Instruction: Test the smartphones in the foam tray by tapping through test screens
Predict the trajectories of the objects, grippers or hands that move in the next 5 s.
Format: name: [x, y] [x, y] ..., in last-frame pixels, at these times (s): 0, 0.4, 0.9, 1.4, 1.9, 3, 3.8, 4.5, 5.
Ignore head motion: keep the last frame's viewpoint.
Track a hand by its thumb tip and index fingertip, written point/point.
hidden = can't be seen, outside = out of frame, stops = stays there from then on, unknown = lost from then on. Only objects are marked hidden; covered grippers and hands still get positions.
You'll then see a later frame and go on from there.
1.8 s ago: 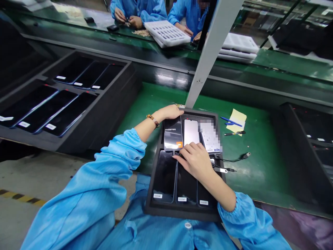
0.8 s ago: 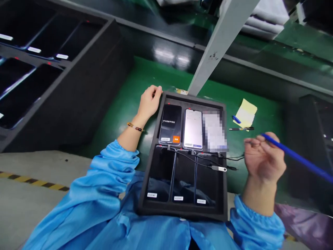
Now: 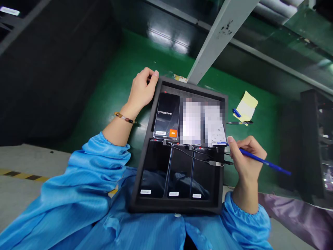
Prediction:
blue pen: [259, 160] [248, 153] [249, 153] [251, 153] [222, 154] [219, 154] [188, 146] [193, 150] [175, 225]
right hand: [228, 139]/[236, 150] [223, 138]/[231, 150] [226, 137]/[232, 150] [226, 138]/[234, 151] [202, 140]/[211, 151] [195, 139]/[205, 149] [169, 133]/[181, 144] [174, 139]/[186, 149] [164, 206]/[170, 222]

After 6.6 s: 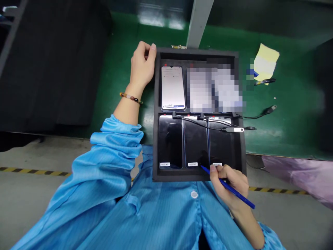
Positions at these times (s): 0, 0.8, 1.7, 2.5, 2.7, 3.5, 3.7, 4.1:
blue pen: [228, 187] [236, 188] [260, 190] [279, 104] [278, 90] stops
left hand: [160, 40]/[152, 56] [156, 43]/[151, 55] [156, 43]/[151, 54] [158, 68]/[159, 72] [163, 101]/[168, 96] [174, 113]/[183, 105] [174, 105]/[180, 95] [172, 96]/[176, 87]
right hand: [211, 166]/[222, 184] [218, 168]/[230, 187] [239, 168]/[251, 188] [274, 109]/[270, 101] [269, 108]/[262, 96] [246, 104]/[234, 95] [245, 96]/[234, 88] [220, 98]/[207, 91]

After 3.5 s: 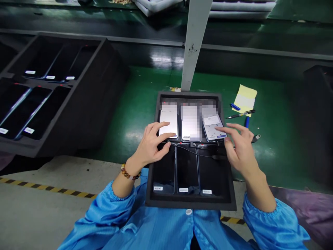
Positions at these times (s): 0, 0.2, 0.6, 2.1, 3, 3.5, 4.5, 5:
bunch of black USB adapter cables: [206, 151] [206, 151] [206, 151] [198, 148] [201, 151] [204, 151] [211, 156] [257, 163]
left hand: [169, 142]/[176, 136] [168, 136]/[173, 129] [167, 129]/[171, 122] [165, 138]/[170, 142] [169, 138]/[174, 139] [168, 129]/[168, 134] [161, 134]/[164, 141] [266, 158]/[265, 152]
right hand: [226, 137]/[217, 129] [227, 129]/[218, 122] [205, 132]/[195, 125] [211, 143]/[214, 145] [214, 141]/[216, 143] [213, 136]/[214, 141] [190, 142]/[191, 148] [256, 161]/[243, 160]

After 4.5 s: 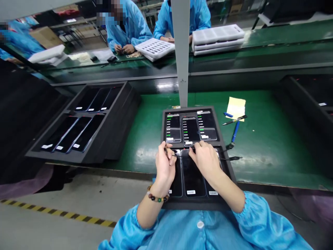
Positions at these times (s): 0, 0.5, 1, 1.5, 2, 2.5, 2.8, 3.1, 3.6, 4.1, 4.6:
bunch of black USB adapter cables: [208, 154] [231, 147] [266, 140] [255, 129] stops
left hand: [167, 140]/[169, 146] [228, 139]/[237, 140] [166, 125]/[171, 125] [169, 132]/[168, 127] [189, 142]/[183, 119] [173, 129]/[170, 122] [170, 130]/[169, 124] [168, 130]/[169, 126] stops
right hand: [192, 147]/[194, 152] [233, 148]/[230, 151] [254, 109]/[254, 110] [219, 131]/[216, 124] [215, 131]/[211, 123] [212, 131]/[208, 124] [211, 127]/[207, 120] [212, 126]/[206, 121] [213, 131]/[206, 127] [213, 129]/[207, 125] [206, 126]/[200, 120]

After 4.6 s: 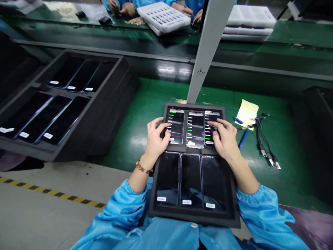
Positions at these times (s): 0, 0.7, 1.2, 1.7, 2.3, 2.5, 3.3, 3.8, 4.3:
smartphone with white label: [169, 178] [169, 178] [169, 178] [169, 178] [169, 185] [169, 185] [166, 191] [168, 205] [169, 203]
smartphone with white label: [191, 181] [191, 181] [191, 181] [191, 181] [190, 185] [190, 184] [192, 186] [198, 202] [195, 201]
smartphone with white label: [214, 183] [214, 183] [214, 183] [214, 183] [214, 187] [216, 188] [221, 193] [229, 211] [222, 211]
left hand: [167, 130]/[171, 126] [162, 131]/[169, 125] [166, 133]/[173, 131] [181, 164]/[183, 156] [187, 166]/[186, 155] [188, 164]/[186, 159] [193, 153]/[184, 160] [197, 161]/[188, 168] [191, 170]/[189, 165]
right hand: [215, 132]/[208, 123] [222, 140]/[216, 130] [226, 141]/[220, 131] [202, 168]/[198, 159] [194, 166]/[195, 157] [195, 162]/[197, 160] [193, 148]/[199, 160] [197, 156]/[203, 170] [200, 165]/[202, 164]

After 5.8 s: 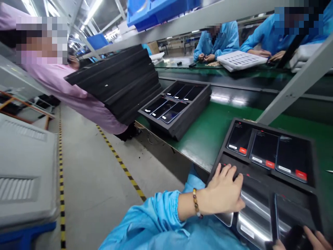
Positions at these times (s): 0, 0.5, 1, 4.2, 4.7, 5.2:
smartphone with white label: [225, 208] [224, 209] [223, 196] [222, 186] stops
smartphone with white label: hidden [278, 212] hidden [294, 226] stops
left hand: [243, 199]/[243, 175] [241, 194]/[238, 178] [238, 189]/[240, 170] [205, 118]/[202, 117] [226, 175]/[235, 172] [229, 172]/[233, 165]

